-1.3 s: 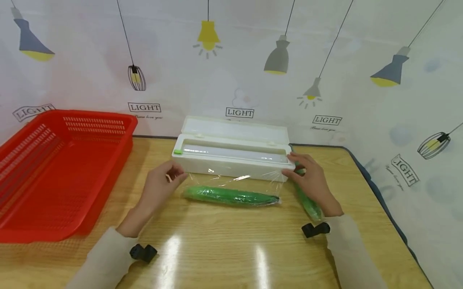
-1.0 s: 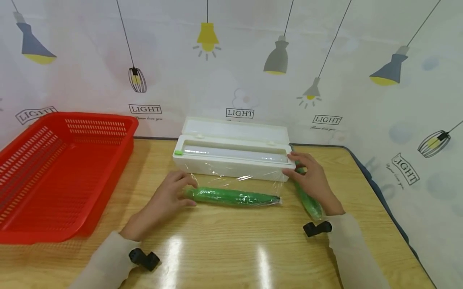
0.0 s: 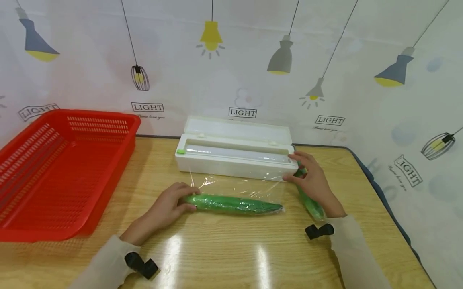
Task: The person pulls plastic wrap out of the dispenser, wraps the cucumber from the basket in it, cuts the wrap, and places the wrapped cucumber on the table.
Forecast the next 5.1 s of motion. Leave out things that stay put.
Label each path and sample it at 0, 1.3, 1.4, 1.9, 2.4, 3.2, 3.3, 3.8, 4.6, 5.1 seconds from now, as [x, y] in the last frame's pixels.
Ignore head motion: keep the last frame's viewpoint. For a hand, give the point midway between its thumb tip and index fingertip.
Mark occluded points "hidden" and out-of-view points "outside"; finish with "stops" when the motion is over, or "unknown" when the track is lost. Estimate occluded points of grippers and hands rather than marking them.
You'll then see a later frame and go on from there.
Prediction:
left hand: [201, 198] [195, 202] [194, 204] [192, 204] [191, 206] [193, 204] stops
right hand: [284, 165] [272, 212] [272, 212] [273, 214] [272, 219] [273, 215] [273, 214] [273, 209] stops

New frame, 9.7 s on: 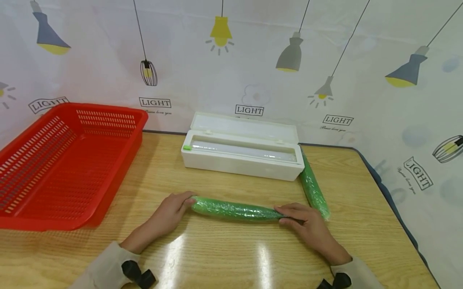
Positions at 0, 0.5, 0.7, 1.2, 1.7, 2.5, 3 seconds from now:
green cucumber in plastic wrap: [237, 211] [237, 203] [235, 200] [237, 200] [238, 202] [235, 207] hidden
right hand: [276, 212] [280, 202] [277, 202] [279, 201] [279, 202] [276, 205] unknown

